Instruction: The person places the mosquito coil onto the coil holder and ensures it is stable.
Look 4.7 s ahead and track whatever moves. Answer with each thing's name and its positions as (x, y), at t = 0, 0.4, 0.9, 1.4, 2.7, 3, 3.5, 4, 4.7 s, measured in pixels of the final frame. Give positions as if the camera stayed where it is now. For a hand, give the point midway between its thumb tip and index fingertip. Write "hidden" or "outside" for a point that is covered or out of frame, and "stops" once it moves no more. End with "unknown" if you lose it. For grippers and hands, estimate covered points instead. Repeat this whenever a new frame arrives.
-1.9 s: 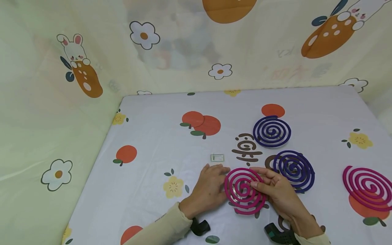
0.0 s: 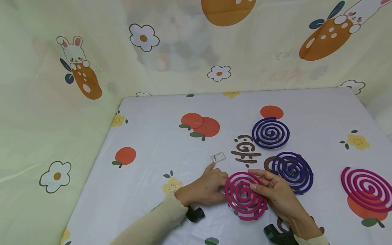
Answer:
pink mosquito coil: (246, 195) (246, 195) (246, 195) (246, 195) (245, 193) (245, 193) (241, 190) (238, 189) (238, 189)
small metal coil holder: (231, 204) (227, 208) (228, 205) hidden (238, 192) (237, 189) stops
left hand: (237, 193) (236, 196) (236, 193) (234, 195) (236, 187) (231, 194) (233, 199) stops
right hand: (252, 176) (252, 176) (252, 176) (252, 176) (253, 177) (252, 175) (249, 172) (246, 173) (244, 172)

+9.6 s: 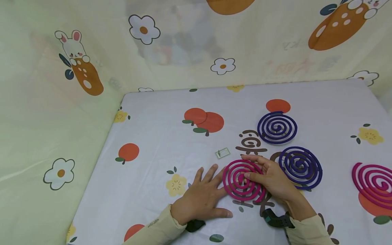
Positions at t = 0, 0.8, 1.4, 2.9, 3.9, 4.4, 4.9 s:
pink mosquito coil: (244, 180) (244, 181) (244, 181) (242, 183) (244, 169) (245, 164) (243, 154)
small metal coil holder: (241, 184) (241, 184) (241, 184) (241, 184) (244, 172) (245, 167) (243, 157)
right hand: (247, 164) (247, 165) (246, 165) (249, 181) (251, 169) (252, 165) (250, 154)

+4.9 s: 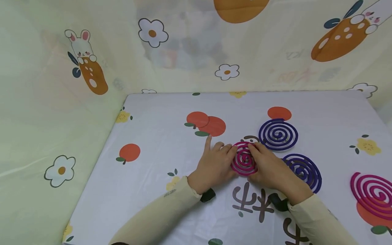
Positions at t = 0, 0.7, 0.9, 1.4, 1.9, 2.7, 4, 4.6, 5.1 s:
pink mosquito coil: (244, 159) (241, 146) (239, 143) (237, 139) stops
small metal coil holder: (244, 161) (241, 149) (240, 146) (239, 141) stops
left hand: (242, 159) (238, 148) (236, 147) (236, 142) (235, 140) (235, 142) (235, 139) (236, 138) (235, 134)
right hand: (251, 159) (248, 149) (247, 146) (245, 141) (245, 140) (244, 141) (245, 138) (245, 138) (251, 135)

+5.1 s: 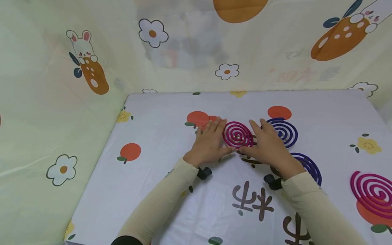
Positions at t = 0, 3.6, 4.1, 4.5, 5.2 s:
pink mosquito coil: (378, 194) hidden (312, 218) (305, 218) (294, 218)
left hand: (235, 134) (233, 176) (235, 177) (236, 175) (237, 180)

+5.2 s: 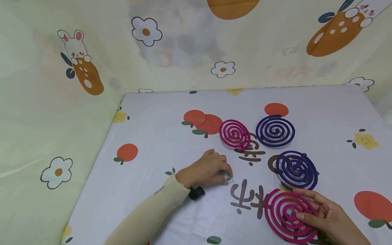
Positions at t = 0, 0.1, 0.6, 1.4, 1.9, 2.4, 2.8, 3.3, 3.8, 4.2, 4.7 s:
pink mosquito coil: (292, 215) (290, 215) (275, 212) (256, 202) (252, 198) (251, 196) (249, 194) (249, 194) (247, 192) (243, 188) (240, 183)
left hand: (234, 178) (235, 178) (235, 178) (234, 179) (234, 177) (231, 173) (231, 177) (235, 175) (232, 181) (230, 184) (230, 187)
right hand: (295, 197) (294, 197) (282, 195) (263, 187) (260, 183) (258, 181) (256, 180) (256, 179) (255, 177) (251, 173) (249, 168)

